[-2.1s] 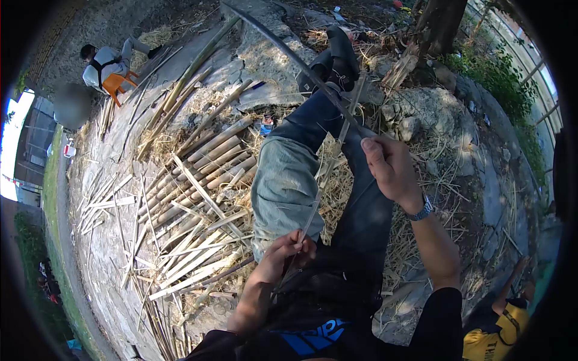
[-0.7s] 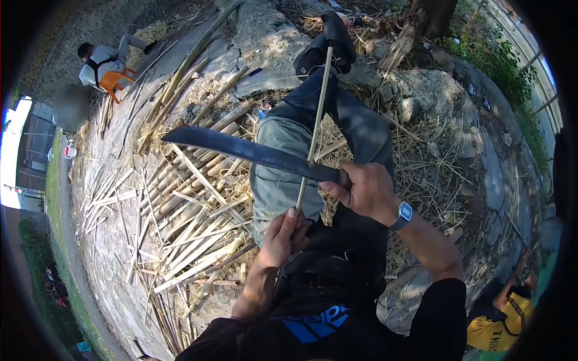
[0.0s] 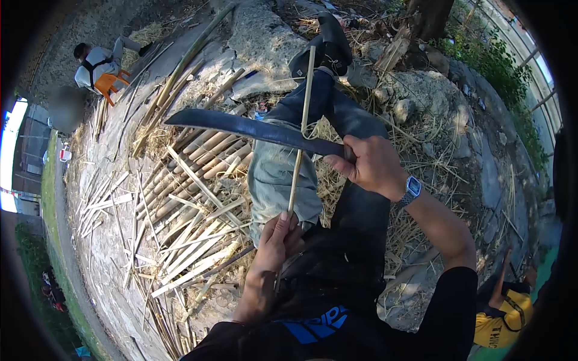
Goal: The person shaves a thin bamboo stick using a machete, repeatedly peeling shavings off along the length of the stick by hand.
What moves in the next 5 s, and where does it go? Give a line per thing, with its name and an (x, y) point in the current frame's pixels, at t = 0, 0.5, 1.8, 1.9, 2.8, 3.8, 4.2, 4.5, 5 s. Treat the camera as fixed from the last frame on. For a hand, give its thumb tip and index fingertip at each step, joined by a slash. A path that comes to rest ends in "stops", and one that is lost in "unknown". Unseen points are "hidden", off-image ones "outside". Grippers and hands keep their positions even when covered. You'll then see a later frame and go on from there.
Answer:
long dark-bladed machete: (269, 133) (293, 80) (271, 173) (283, 105) (261, 188) (254, 183) (369, 21) (273, 188) (282, 127)
thin bamboo stick: (297, 167) (301, 166) (305, 164) (304, 172) (320, 167) (295, 167) (306, 175) (306, 167) (314, 173)
left hand: (282, 207)/(290, 227) (288, 199)/(297, 214) (292, 217)/(297, 224) (291, 219)/(298, 228) (302, 208)/(311, 222) (278, 209)/(282, 229) (289, 219)/(301, 233) (290, 201)/(304, 204) (304, 213)/(316, 214)
right hand: (321, 172)/(345, 166) (331, 97)/(359, 106) (328, 184)/(357, 176) (337, 138)/(364, 144) (321, 211)/(350, 203) (315, 174)/(345, 165) (389, 58)/(393, 90) (328, 204)/(354, 195) (347, 152)/(371, 146)

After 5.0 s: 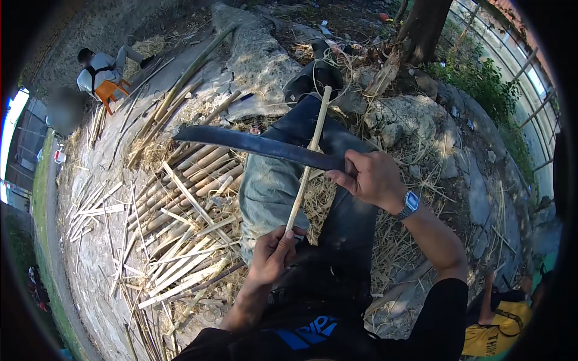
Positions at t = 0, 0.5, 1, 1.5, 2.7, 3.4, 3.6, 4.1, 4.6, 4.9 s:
long dark-bladed machete: (274, 149) (326, 68) (295, 85) (355, 73) (379, 131) (352, 149) (342, 147) (363, 140) (310, 163) (378, 125)
thin bamboo stick: (301, 191) (303, 195) (293, 208) (295, 209) (274, 243) (275, 244) (272, 245) (263, 256) (264, 256) (265, 263)
left hand: (291, 227)/(303, 230) (283, 226)/(298, 229) (286, 226)/(291, 244) (285, 228)/(294, 239) (281, 244)/(280, 239) (277, 247)/(276, 250) (275, 248)/(271, 254) (271, 252)/(267, 260) (273, 254)/(269, 259) (271, 260)/(270, 265)
right hand: (331, 172)/(354, 168) (364, 126)/(370, 145) (341, 140)/(361, 156) (377, 120)/(377, 149) (341, 176)/(352, 180) (324, 203)/(329, 192) (318, 203)/(324, 198) (334, 190)/(343, 189) (317, 209)/(320, 203) (343, 176)/(353, 177)

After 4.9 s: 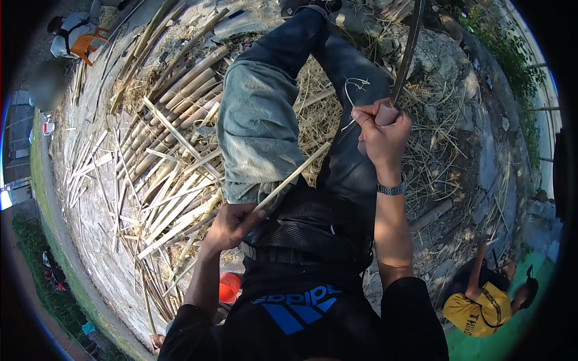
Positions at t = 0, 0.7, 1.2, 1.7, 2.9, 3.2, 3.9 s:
long dark-bladed machete: (411, 50) (346, 66) (235, 156) (293, 75) (375, 55) (394, 90) (317, 86)
thin bamboo stick: (253, 213) (266, 168) (273, 181) (289, 199) (271, 135) (306, 121) (293, 105)
left hand: (260, 211)/(260, 215) (264, 157)/(275, 170) (276, 162)/(289, 172) (288, 193)/(292, 211) (201, 191)/(206, 165) (241, 182)/(260, 179) (248, 163)/(252, 157)
right hand: (357, 107)/(370, 111) (319, 155)/(334, 153) (300, 189)/(327, 176) (343, 118)/(368, 129) (304, 114)/(307, 114) (342, 109)/(357, 110) (318, 156)/(339, 159)

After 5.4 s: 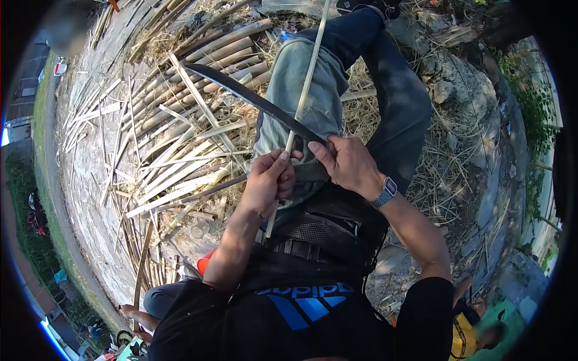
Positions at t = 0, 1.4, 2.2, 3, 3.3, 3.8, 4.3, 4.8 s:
long dark-bladed machete: (269, 109) (260, 155) (252, 138) (266, 114) (254, 139) (255, 143) (320, 51) (257, 141)
thin bamboo stick: (303, 101) (302, 109) (304, 110) (309, 114) (303, 113) (306, 108) (302, 118) (287, 119)
left hand: (285, 151)/(298, 155) (277, 168)/(286, 179) (278, 158)/(287, 168) (277, 167)/(283, 179) (272, 163)/(275, 172) (270, 164)/(273, 174) (255, 182)/(261, 199) (253, 173)/(260, 190)
right hand: (306, 152)/(332, 159) (313, 183)/(338, 186) (297, 169)/(324, 169) (313, 145)/(337, 156) (303, 160)/(329, 162) (309, 154)/(334, 157) (352, 91)/(367, 109) (297, 156)/(326, 152)

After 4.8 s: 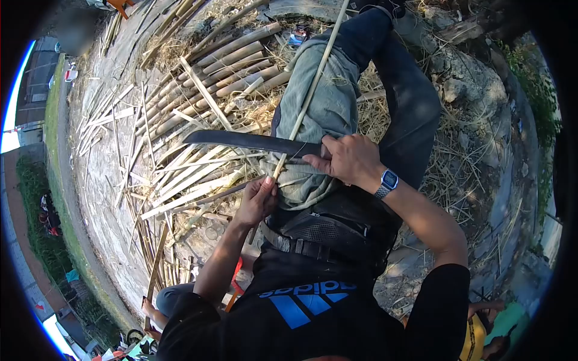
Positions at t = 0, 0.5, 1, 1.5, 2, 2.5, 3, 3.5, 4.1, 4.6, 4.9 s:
long dark-bladed machete: (269, 144) (319, 51) (363, 14) (267, 156) (278, 140) (300, 104) (281, 127) (285, 145) (299, 117) (304, 119) (300, 117)
thin bamboo stick: (298, 122) (298, 126) (301, 110) (296, 111) (299, 113) (309, 114) (299, 92) (287, 101) (303, 108) (322, 111) (311, 117)
left hand: (266, 175)/(273, 192) (260, 187)/(264, 205) (240, 204)/(242, 222) (266, 156)/(271, 171) (273, 162)/(272, 180) (272, 173)/(268, 181) (263, 176)/(262, 189) (260, 167)/(266, 181) (248, 184)/(250, 183) (268, 149)/(266, 155) (277, 155)/(275, 168)
right hand: (308, 158)/(336, 154) (352, 84)/(374, 98) (390, 47)/(406, 74) (310, 177)/(337, 174) (324, 158)/(351, 159) (345, 133)/(368, 138) (337, 151)/(361, 152) (324, 164)/(348, 163) (341, 146)/(361, 150) (350, 153)/(371, 159) (341, 148)/(361, 151)

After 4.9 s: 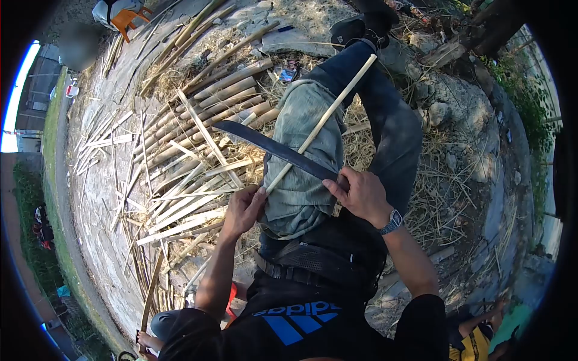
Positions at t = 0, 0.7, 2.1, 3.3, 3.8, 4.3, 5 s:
long dark-bladed machete: (287, 155) (290, 112) (283, 110) (288, 138) (297, 104) (367, 50) (306, 101)
thin bamboo stick: (298, 154) (293, 140) (294, 136) (290, 158) (288, 163) (279, 169) (277, 164)
left hand: (267, 190)/(265, 202) (271, 180)/(267, 197) (271, 178)/(269, 198) (254, 207)/(252, 220) (256, 207)/(253, 219) (250, 211)/(246, 222) (241, 214)/(240, 225)
right hand: (325, 183)/(345, 184) (319, 140)/(344, 148) (322, 129)/(350, 134) (325, 166)/(347, 171) (332, 129)/(356, 135) (370, 67)/(382, 89) (339, 130)/(359, 139)

